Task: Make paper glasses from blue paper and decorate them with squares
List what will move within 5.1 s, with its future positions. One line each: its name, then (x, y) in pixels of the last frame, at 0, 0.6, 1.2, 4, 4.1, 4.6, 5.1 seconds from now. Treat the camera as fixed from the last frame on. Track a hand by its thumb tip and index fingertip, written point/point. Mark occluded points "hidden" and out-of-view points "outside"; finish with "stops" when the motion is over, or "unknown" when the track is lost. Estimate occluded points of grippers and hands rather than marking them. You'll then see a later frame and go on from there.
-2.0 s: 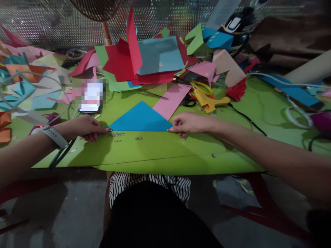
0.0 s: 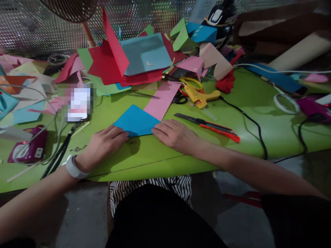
blue folded paper triangle: (136, 123) (136, 120) (137, 119) (135, 115) (135, 115) (136, 113) (136, 119)
left hand: (123, 139)/(128, 136) (123, 133)/(124, 133) (129, 137)/(140, 129) (142, 152)/(143, 125) (142, 152)/(143, 125) (142, 152)/(142, 123) (140, 156)/(139, 129)
right hand: (159, 134)/(152, 133) (154, 129)/(155, 130) (153, 127)/(154, 127) (147, 157)/(140, 125) (138, 158)/(136, 125) (136, 159)/(139, 127) (140, 159)/(141, 130)

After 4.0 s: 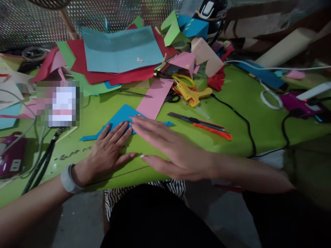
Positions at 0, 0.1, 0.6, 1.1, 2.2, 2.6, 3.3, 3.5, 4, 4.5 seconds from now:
blue folded paper triangle: (126, 117) (125, 117) (127, 115) (127, 121) (126, 123) (129, 116) (128, 124) (128, 125) (127, 126) (116, 116)
left hand: (135, 156)/(135, 128) (135, 156)/(134, 127) (135, 157)/(134, 126) (132, 161)/(130, 131) (95, 155)/(89, 129) (151, 132)/(135, 146) (108, 143)/(90, 157) (90, 149)/(72, 163) (109, 137)/(109, 135) (116, 120)/(115, 121)
right hand: (140, 163)/(131, 129) (131, 165)/(127, 128) (129, 165)/(131, 129) (133, 165)/(133, 133) (159, 157)/(159, 128) (159, 155)/(159, 129) (160, 155)/(160, 127) (160, 155)/(159, 128) (147, 136)/(149, 134) (131, 140)/(136, 143)

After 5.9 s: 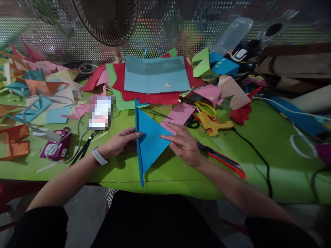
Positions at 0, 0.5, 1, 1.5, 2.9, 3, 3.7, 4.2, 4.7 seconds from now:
blue folded paper triangle: (151, 141) (151, 142) (150, 143) (151, 142) (152, 145) (152, 148) (153, 149) (152, 147) (152, 145)
left hand: (144, 134)/(145, 133) (147, 141)/(147, 135) (147, 140)/(144, 143) (148, 140)/(147, 143) (145, 139)/(144, 137) (144, 139)/(144, 136) (143, 140)/(147, 137) (150, 139)/(144, 149) (148, 139)/(145, 147)
right hand: (169, 140)/(159, 138) (172, 145)/(159, 140) (165, 142)/(159, 138) (162, 140)/(162, 140) (168, 138)/(163, 135) (169, 138)/(164, 135) (163, 138)/(163, 137) stops

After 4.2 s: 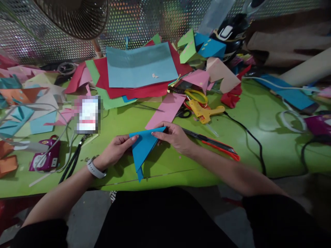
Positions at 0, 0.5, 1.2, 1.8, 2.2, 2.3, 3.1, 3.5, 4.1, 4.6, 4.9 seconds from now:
blue folded paper triangle: (143, 145) (143, 144) (145, 144) (145, 148) (142, 149) (141, 149) (143, 158) (145, 155) (144, 166) (137, 158) (137, 156)
left hand: (140, 137)/(136, 148) (139, 138)/(137, 146) (142, 142)/(141, 143) (142, 145)/(142, 146) (142, 146)/(140, 149) (141, 146)/(139, 150) (145, 155)/(146, 154) (143, 160)/(138, 159) (145, 152)/(143, 156) (136, 146)/(133, 152) (136, 144)/(132, 150)
right hand: (152, 135)/(154, 132) (152, 134)/(154, 133) (153, 133)/(154, 132) (154, 132)/(156, 135) (156, 136)/(154, 136) (157, 137)/(151, 135) (145, 151)/(152, 150) (147, 149)/(155, 149) (143, 157)/(151, 158) (154, 148)/(157, 150) (159, 132)/(158, 134)

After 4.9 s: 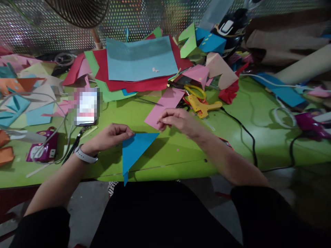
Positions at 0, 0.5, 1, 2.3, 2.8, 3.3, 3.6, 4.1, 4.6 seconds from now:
blue folded paper triangle: (136, 147) (135, 151) (136, 153) (136, 132) (139, 128) (130, 120) stops
black-handled scissors: (182, 105) (182, 105) (182, 105) (182, 105) (182, 105) (182, 105) (182, 105) (178, 113) (178, 118)
left hand: (134, 135)/(131, 141) (134, 138)/(133, 143) (133, 139)/(132, 143) (131, 127)/(130, 128) (131, 125)/(131, 119) (123, 116)/(123, 113) (123, 116)/(123, 110) stops
right hand: (157, 124)/(156, 127) (137, 141)/(142, 141) (136, 140)/(138, 143) (150, 139)/(149, 139) (144, 131)/(148, 136) (148, 126)/(153, 132) (184, 106)/(177, 104) (183, 113)/(178, 108) (185, 120)/(184, 118)

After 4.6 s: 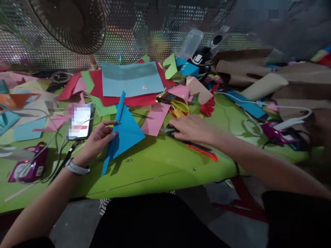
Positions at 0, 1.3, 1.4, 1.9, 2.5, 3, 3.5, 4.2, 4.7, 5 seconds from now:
black-handled scissors: (168, 131) (153, 145) (153, 145) (154, 146) (152, 146) (154, 147) (153, 148) stops
right hand: (174, 132)/(173, 131) (153, 155)/(159, 151) (153, 156)/(159, 151) (154, 155)/(159, 151) (152, 156)/(160, 152) (154, 157)/(160, 152) (153, 157)/(160, 152) (154, 157)/(161, 152) (153, 161)/(160, 154) (153, 160)/(160, 153)

